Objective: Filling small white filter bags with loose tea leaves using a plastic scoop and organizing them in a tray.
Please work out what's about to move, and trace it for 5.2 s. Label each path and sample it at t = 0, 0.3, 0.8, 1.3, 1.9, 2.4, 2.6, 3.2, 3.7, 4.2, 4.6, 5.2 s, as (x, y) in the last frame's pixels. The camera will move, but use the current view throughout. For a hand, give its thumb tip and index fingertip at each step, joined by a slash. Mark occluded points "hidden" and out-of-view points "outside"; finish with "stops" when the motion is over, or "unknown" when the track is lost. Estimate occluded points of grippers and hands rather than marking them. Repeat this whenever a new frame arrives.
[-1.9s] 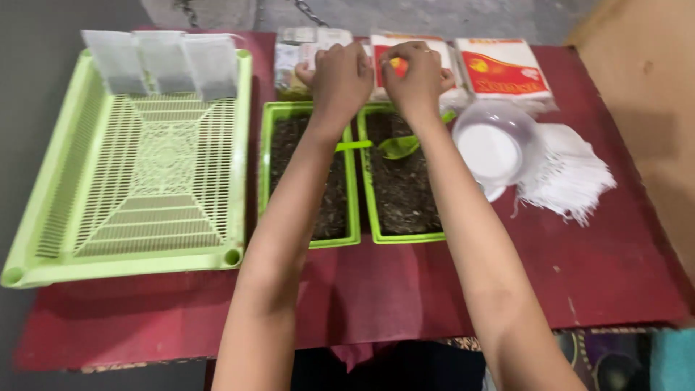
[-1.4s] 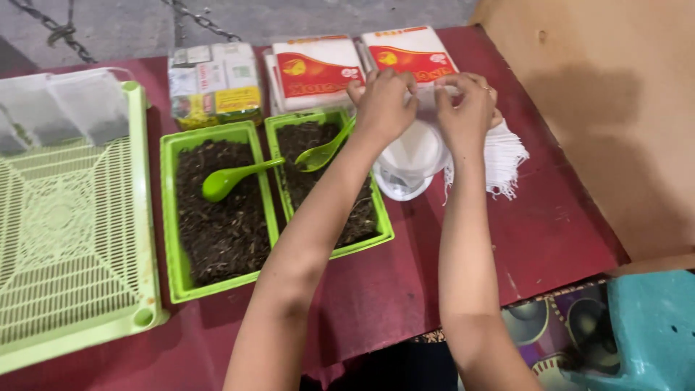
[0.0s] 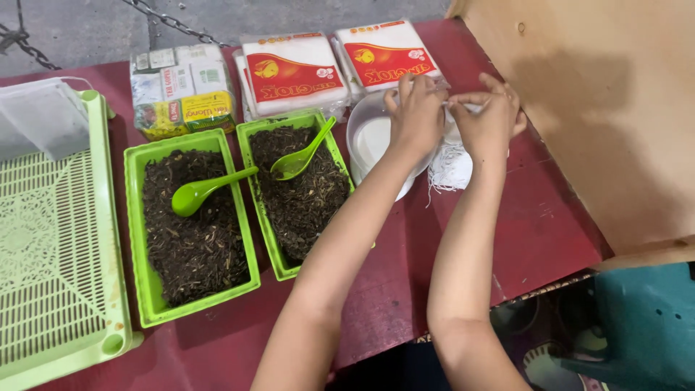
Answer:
empty white drawstring filter bag: (452, 117) (406, 94) (265, 149) (234, 165) (227, 157) (235, 178) (238, 181) (235, 180) (238, 180) (246, 192) (222, 176) (227, 189)
left hand: (441, 110)/(446, 104) (390, 98)/(396, 84) (256, 150)/(261, 139) (209, 170)/(214, 157) (206, 170)/(208, 156) (225, 190)/(214, 146) (230, 183)/(215, 146) (206, 169)/(203, 162) (210, 175)/(208, 168) (232, 178)/(227, 174) (203, 165)/(203, 161) (231, 180)/(222, 163)
right hand: (451, 106)/(451, 99) (412, 81)/(405, 67) (288, 130)/(244, 126) (283, 155)/(259, 141) (249, 156)/(249, 153) (248, 162)/(256, 163) (242, 170)/(258, 172) (232, 156)/(237, 164) (241, 163)/(240, 159) (242, 161)/(243, 162) (234, 155)/(223, 126) (248, 173)/(238, 163)

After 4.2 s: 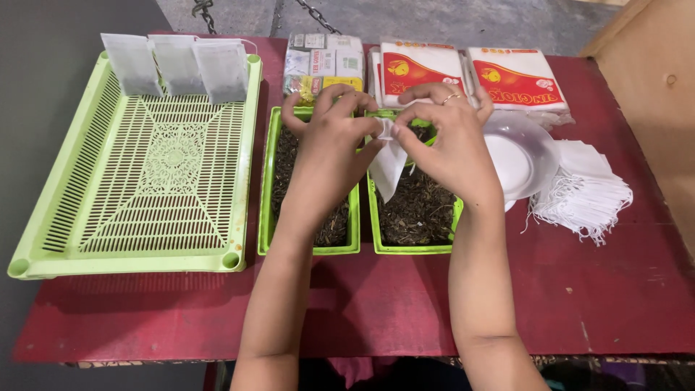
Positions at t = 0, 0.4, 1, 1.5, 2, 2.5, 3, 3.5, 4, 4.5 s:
empty white drawstring filter bag: (388, 161) (375, 141) (378, 153) (372, 140) (376, 142) (383, 134) (391, 118) (386, 121) (388, 136) (395, 146)
left hand: (378, 147)/(378, 141) (363, 128)/(365, 124) (388, 144)/(385, 128) (369, 131)/(370, 125) (370, 131)/(371, 130) (375, 135)/(370, 130) (378, 135)/(367, 115) (361, 132)/(356, 130) (398, 162)/(387, 127) (403, 187)/(399, 136)
right hand: (395, 133)/(395, 134) (408, 121)/(396, 98) (397, 145)/(393, 133) (405, 142)/(399, 111) (399, 129)/(399, 123) (405, 124)/(409, 120) (401, 126)/(413, 122) (404, 131)/(420, 132) (403, 130)/(398, 116) (410, 143)/(413, 123)

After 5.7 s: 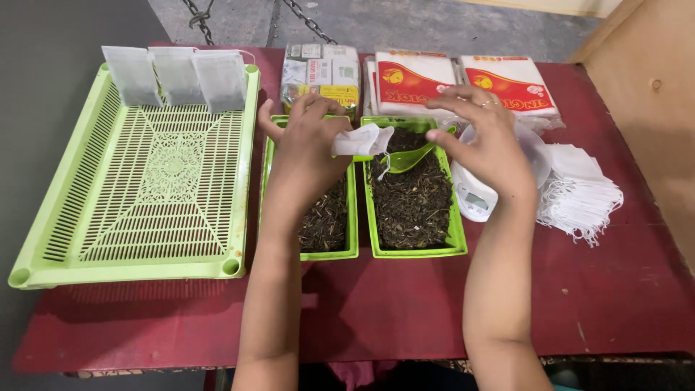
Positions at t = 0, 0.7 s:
right hand: (432, 134)/(427, 106) (443, 137)/(450, 134)

